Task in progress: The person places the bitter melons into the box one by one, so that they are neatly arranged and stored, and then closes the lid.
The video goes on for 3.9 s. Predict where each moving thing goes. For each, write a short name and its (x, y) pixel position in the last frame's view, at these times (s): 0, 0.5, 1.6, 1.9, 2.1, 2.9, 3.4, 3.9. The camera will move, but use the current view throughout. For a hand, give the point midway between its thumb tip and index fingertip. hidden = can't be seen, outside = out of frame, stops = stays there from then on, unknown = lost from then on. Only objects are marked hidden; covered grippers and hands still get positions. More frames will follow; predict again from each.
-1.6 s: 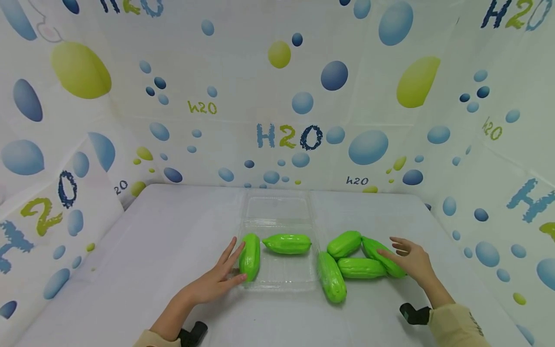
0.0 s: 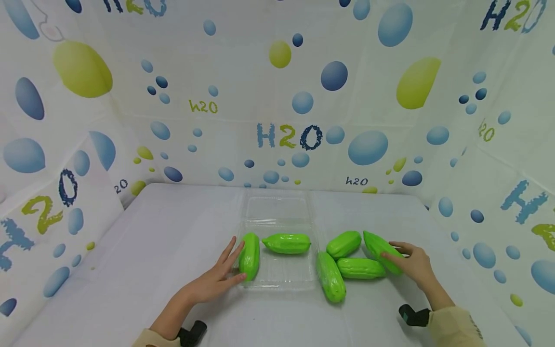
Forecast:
green bitter melon: (383, 253) (380, 243) (353, 235) (345, 236) (339, 237) (322, 242) (310, 242) (301, 246)
right hand: (379, 248) (375, 238) (349, 230) (340, 232) (335, 233) (316, 237) (305, 237) (294, 240)

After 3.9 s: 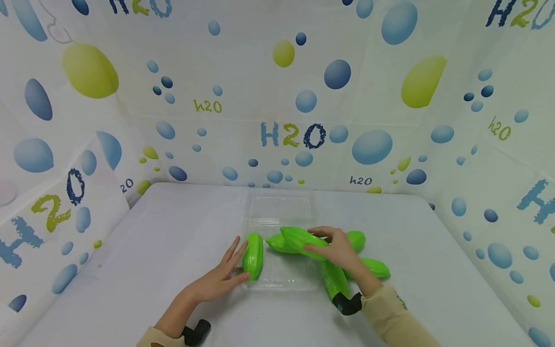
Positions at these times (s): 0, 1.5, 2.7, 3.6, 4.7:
green bitter melon: (304, 244) (288, 256) stops
right hand: (298, 239) (280, 253) (281, 252) (287, 238) (313, 234)

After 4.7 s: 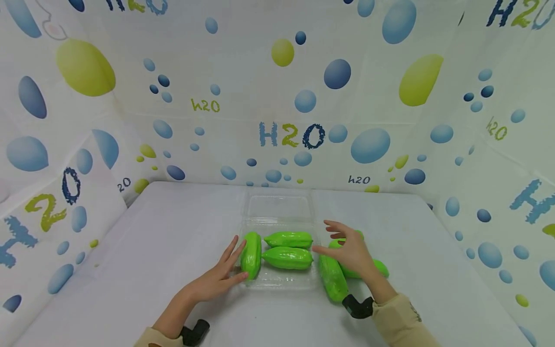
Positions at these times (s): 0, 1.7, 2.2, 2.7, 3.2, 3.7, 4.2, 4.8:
green bitter melon: (363, 269) (363, 269) (363, 269) (364, 260) (364, 260) (366, 252) (361, 249) (349, 247)
right hand: (312, 235) (355, 245) (356, 254) (356, 258) (357, 258) (360, 251) (355, 246) (343, 245)

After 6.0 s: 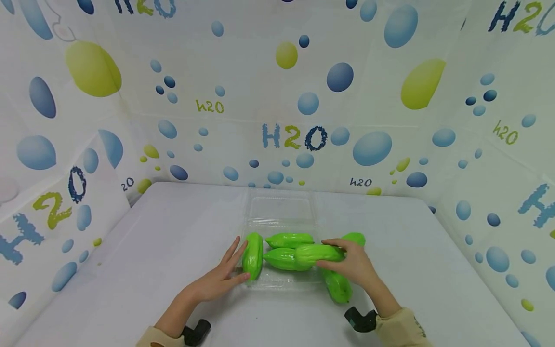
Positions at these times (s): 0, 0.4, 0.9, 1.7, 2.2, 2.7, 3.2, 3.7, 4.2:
green bitter melon: (319, 255) (309, 258) (298, 261) (283, 271) stops
right hand: (311, 253) (301, 256) (291, 257) (281, 270) (280, 272) (283, 266) (292, 253) (308, 242) (331, 231)

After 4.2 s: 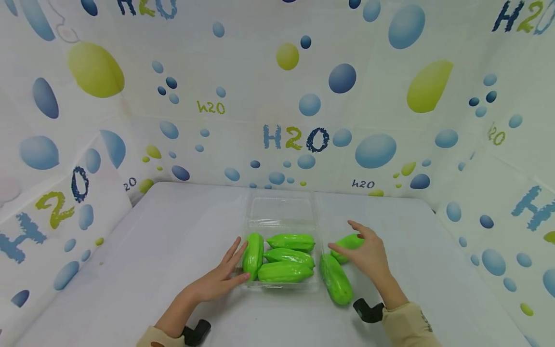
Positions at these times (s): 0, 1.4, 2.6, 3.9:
green bitter melon: (349, 248) (349, 248) (347, 247) (340, 236)
right hand: (332, 233) (343, 240) (344, 243) (335, 232)

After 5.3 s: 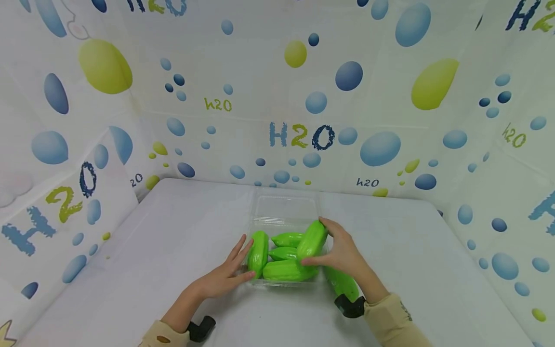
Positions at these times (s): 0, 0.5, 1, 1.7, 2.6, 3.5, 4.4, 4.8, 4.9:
green bitter melon: (312, 242) (294, 248) (279, 252) (266, 251) (265, 252) stops
right hand: (305, 239) (286, 244) (271, 247) (259, 247) (261, 243) (277, 236) (311, 243) (322, 245) (324, 246)

